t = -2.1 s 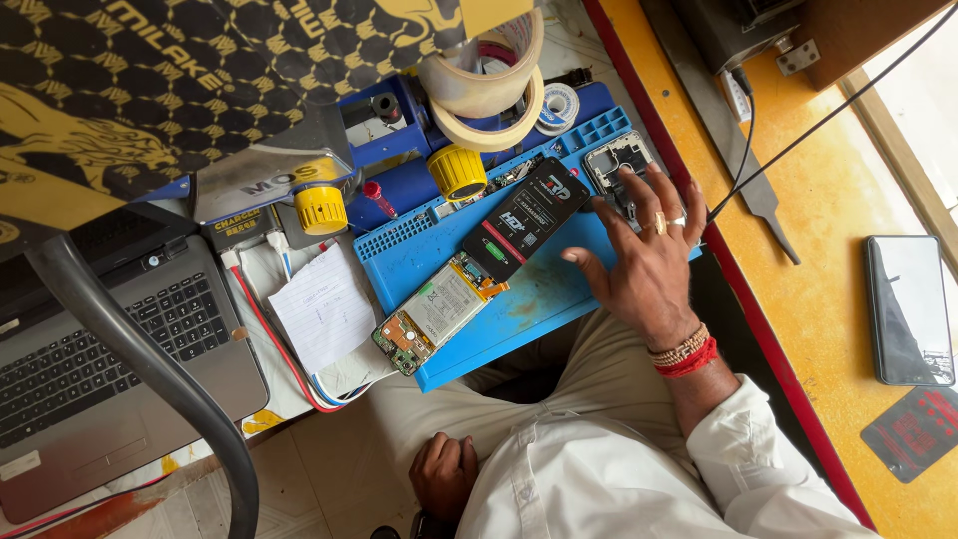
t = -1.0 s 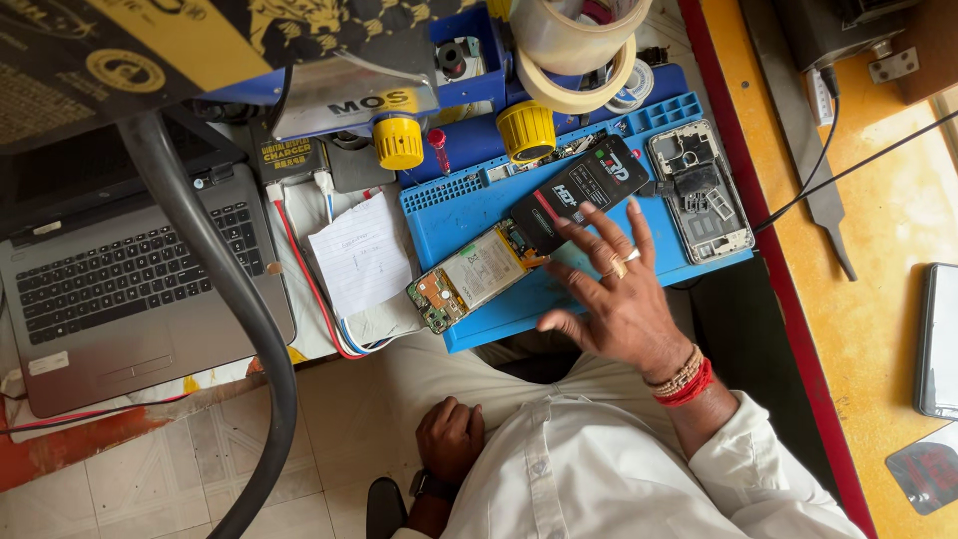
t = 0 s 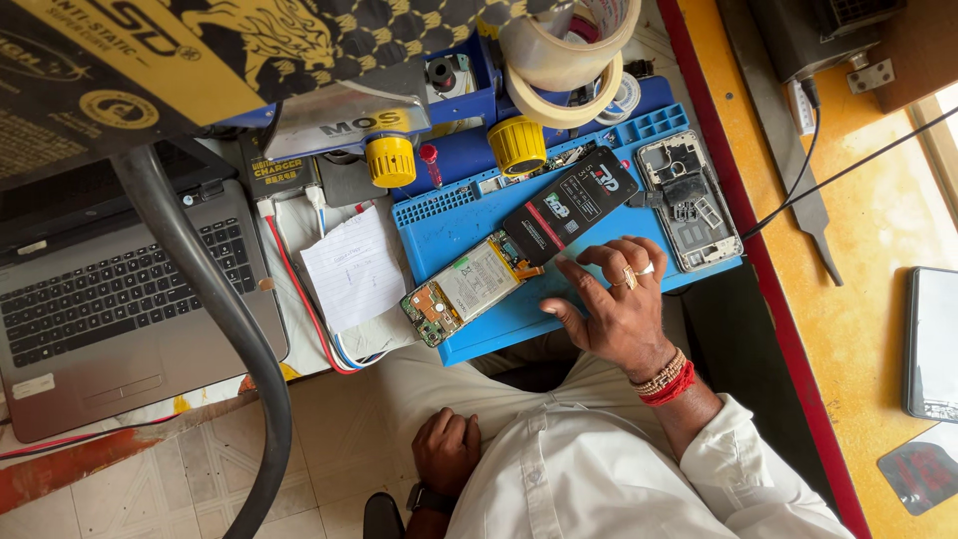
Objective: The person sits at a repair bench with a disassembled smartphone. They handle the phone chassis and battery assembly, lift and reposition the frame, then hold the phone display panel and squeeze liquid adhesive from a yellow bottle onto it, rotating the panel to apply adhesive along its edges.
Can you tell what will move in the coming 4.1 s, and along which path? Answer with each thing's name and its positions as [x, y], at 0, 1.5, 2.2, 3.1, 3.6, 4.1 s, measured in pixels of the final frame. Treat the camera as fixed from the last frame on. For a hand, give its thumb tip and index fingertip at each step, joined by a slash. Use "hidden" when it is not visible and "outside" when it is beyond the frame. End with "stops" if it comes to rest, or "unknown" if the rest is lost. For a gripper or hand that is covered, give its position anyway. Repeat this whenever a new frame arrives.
left hand: [474, 416]/[463, 432] [446, 384]/[431, 371] [448, 349]/[407, 301] [459, 336]/[409, 284] [468, 338]/[408, 268] [468, 344]/[409, 269]
right hand: [538, 299]/[558, 257] [571, 386]/[579, 348] [567, 379]/[584, 386] [582, 379]/[598, 373] [604, 306]/[640, 327] [525, 314]/[551, 267]

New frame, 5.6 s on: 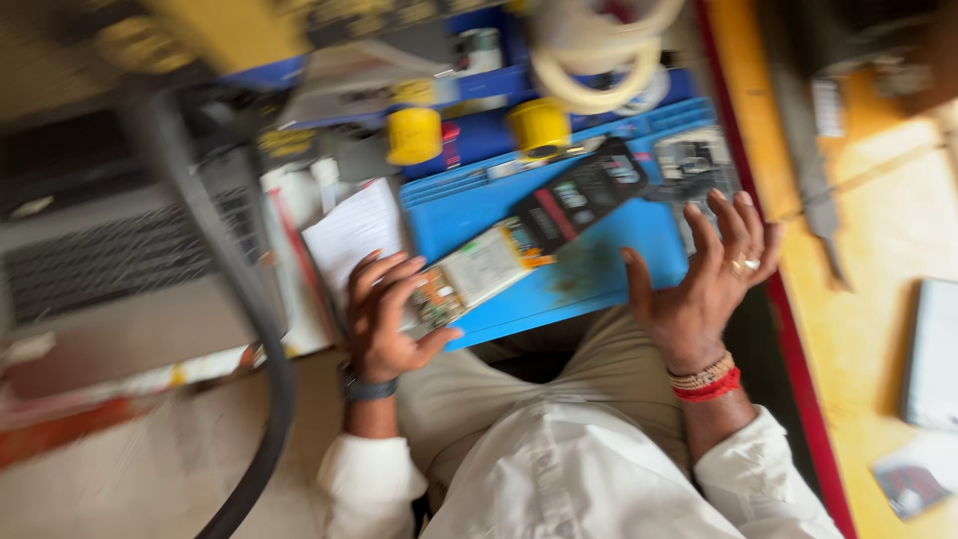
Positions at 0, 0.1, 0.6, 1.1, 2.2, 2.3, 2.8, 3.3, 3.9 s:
opened phone chassis with circuit boards: [473, 275] [473, 275] [473, 275] [473, 275] [473, 275] [473, 275] [473, 275] [473, 268] [454, 283]
left hand: [461, 324]/[417, 275] [464, 325]/[421, 278] [468, 332]/[426, 276] [458, 327]/[419, 276] [455, 318]/[414, 275] [454, 317]/[415, 276] [435, 313]/[408, 269] [419, 305]/[417, 277] [409, 309]/[386, 279]
right hand: [625, 245]/[688, 207] [653, 247]/[734, 198] [667, 236]/[727, 172] [664, 213]/[672, 137] [663, 242]/[737, 180] [661, 248]/[733, 187] [676, 246]/[734, 198] [570, 279]/[581, 257] [432, 274]/[416, 263]

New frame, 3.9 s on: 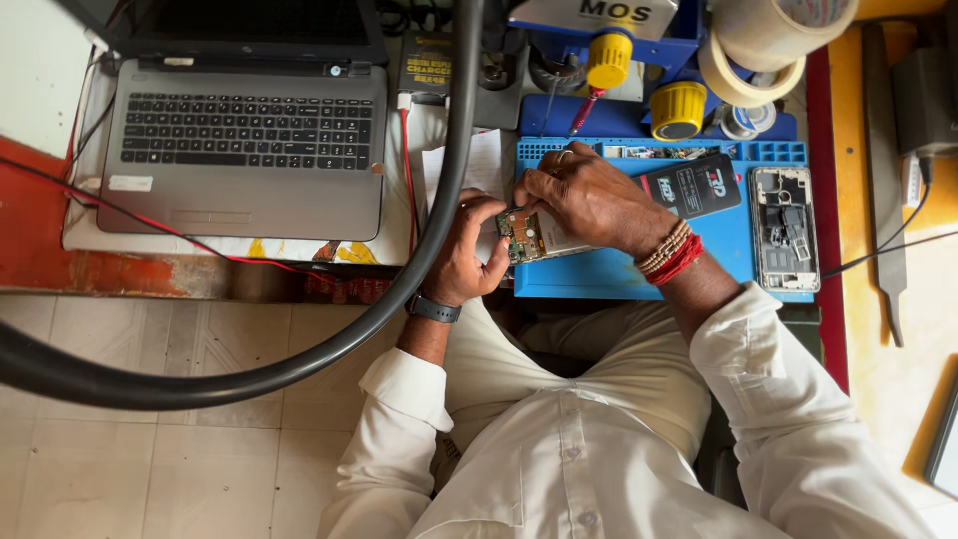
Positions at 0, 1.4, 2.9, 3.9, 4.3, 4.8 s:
opened phone chassis with circuit boards: [545, 232] [553, 229] [560, 225] [530, 233] [526, 230] [519, 232]
silver phone battery with yellow edges: [560, 232] [568, 225] hidden [551, 168] stops
left hand: [502, 240]/[499, 202] [511, 232]/[503, 202] [512, 233]/[507, 208] [531, 261]/[516, 203] [531, 262]/[518, 194] [532, 264]/[516, 190]
right hand: [535, 214]/[527, 199] [573, 195]/[542, 175] [561, 122]/[568, 119] [540, 238]/[538, 222] [558, 235]/[543, 229] [550, 236]/[523, 231]

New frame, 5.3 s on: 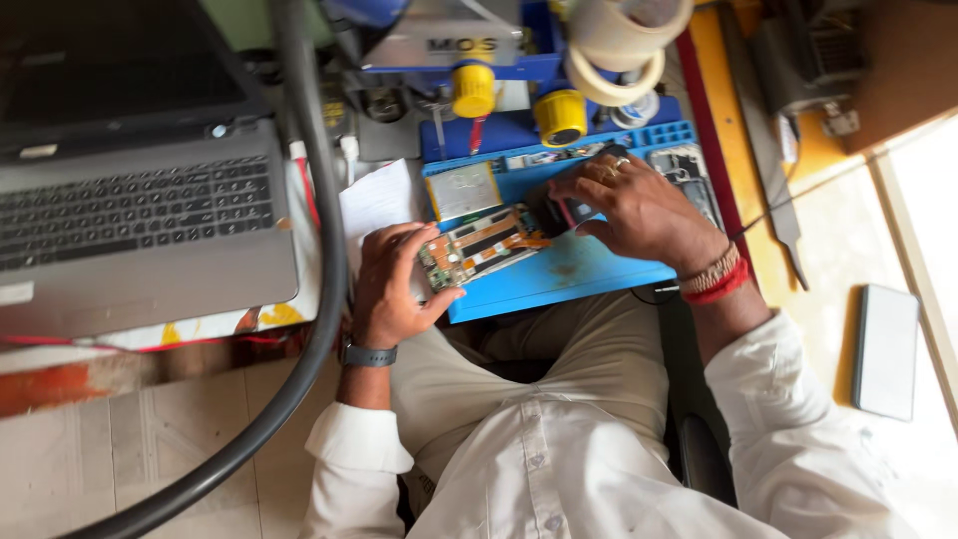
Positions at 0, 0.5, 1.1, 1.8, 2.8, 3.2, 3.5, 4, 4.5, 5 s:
opened phone chassis with circuit boards: [477, 247] [485, 248] [478, 249] [498, 244] stops
replacement display panel with black label film: [576, 195] [581, 202] [641, 231] [607, 339] [635, 361] [676, 391] [668, 396] [825, 402] [825, 324] [891, 336]
black smartphone with glossy screen: [886, 352] [886, 352] [886, 352] [886, 352] [886, 352] [883, 337] [889, 452] [914, 480] stops
left hand: [461, 289]/[432, 228] [464, 289]/[442, 231] [471, 281]/[449, 227] [542, 274]/[560, 283] [575, 308]/[577, 310] [615, 329]/[617, 334] [610, 334]/[612, 336] [767, 332]/[762, 338] [838, 305]/[820, 292] [723, 387]/[719, 364]
right hand: [578, 234]/[556, 194] [587, 234]/[544, 176] [613, 273]/[601, 194] [637, 314]/[571, 299] [779, 302]/[835, 286] [843, 339]/[926, 326] [861, 438]/[957, 427] [782, 438]/[864, 373] [784, 350]/[825, 333] [848, 354]/[863, 360]

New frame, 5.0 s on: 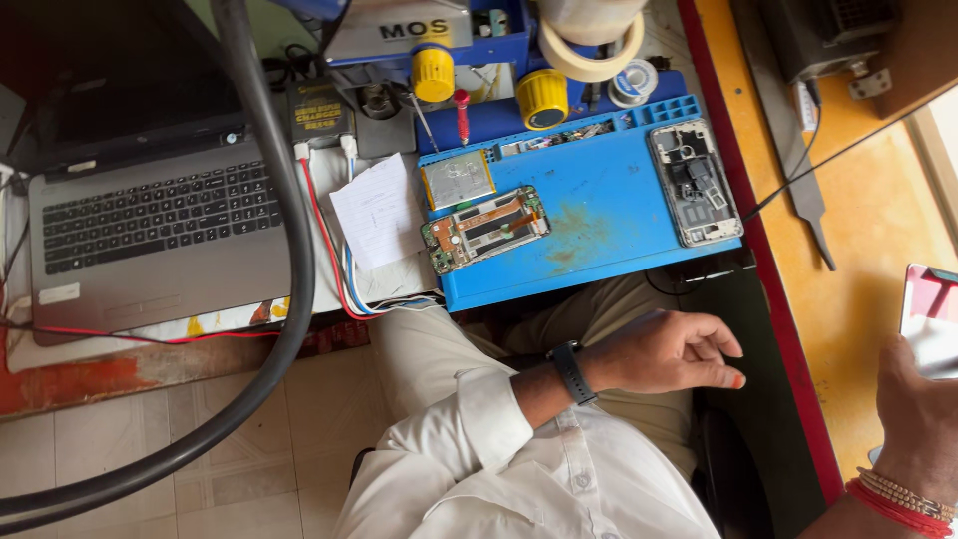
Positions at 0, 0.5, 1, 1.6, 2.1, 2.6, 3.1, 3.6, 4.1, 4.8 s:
opened phone chassis with circuit boards: [485, 229] [485, 229] [485, 226] [491, 229] [512, 202] [506, 189] [498, 195] [496, 197] [498, 199] [499, 206]
replacement display panel with black label film: [934, 322] [885, 299] [891, 327] stops
left hand: [733, 382]/[732, 357] [556, 319]/[558, 304] [445, 246]/[413, 230] [450, 241]/[425, 228] [461, 201]/[452, 176] [502, 220]/[503, 192] [490, 229]/[493, 202] [491, 230]/[493, 205] [492, 230]/[495, 208] [498, 219]/[467, 154]
right hand: [893, 347]/[912, 353] [869, 322]/[872, 326] unknown

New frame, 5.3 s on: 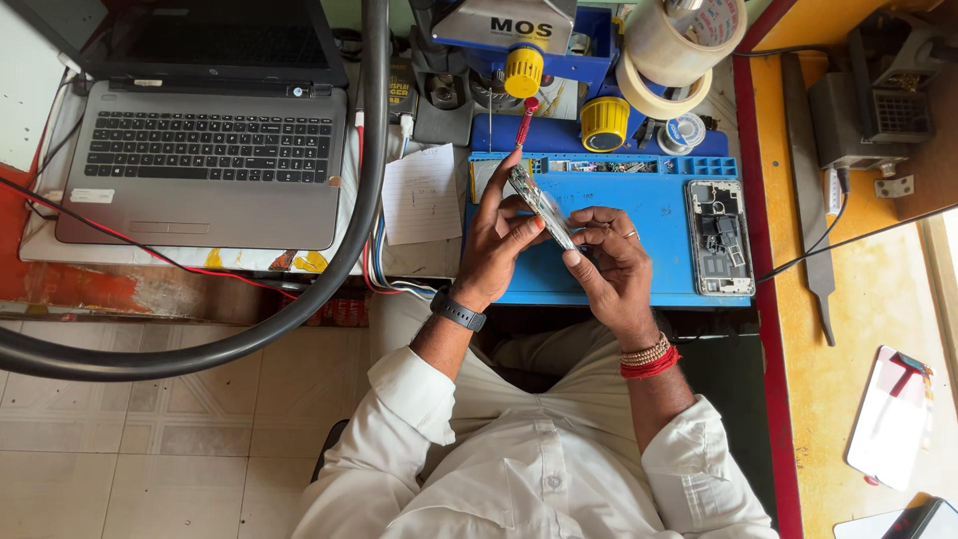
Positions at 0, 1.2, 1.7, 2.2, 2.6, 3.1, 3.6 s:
opened phone chassis with circuit boards: [543, 213] [566, 226] [578, 245] [562, 244] [566, 233] [572, 240] [571, 226]
left hand: [542, 220]/[515, 151] [545, 220]/[534, 172] [532, 243]/[529, 243] [532, 250]/[517, 261] [527, 230]/[516, 231] [518, 236]/[509, 234] [415, 307]/[402, 295]
right hand: [567, 254]/[571, 241] [603, 258]/[598, 243] [611, 251]/[662, 209] [603, 234]/[611, 211] [589, 262]/[618, 215] [594, 271]/[621, 214] [598, 251]/[623, 214]

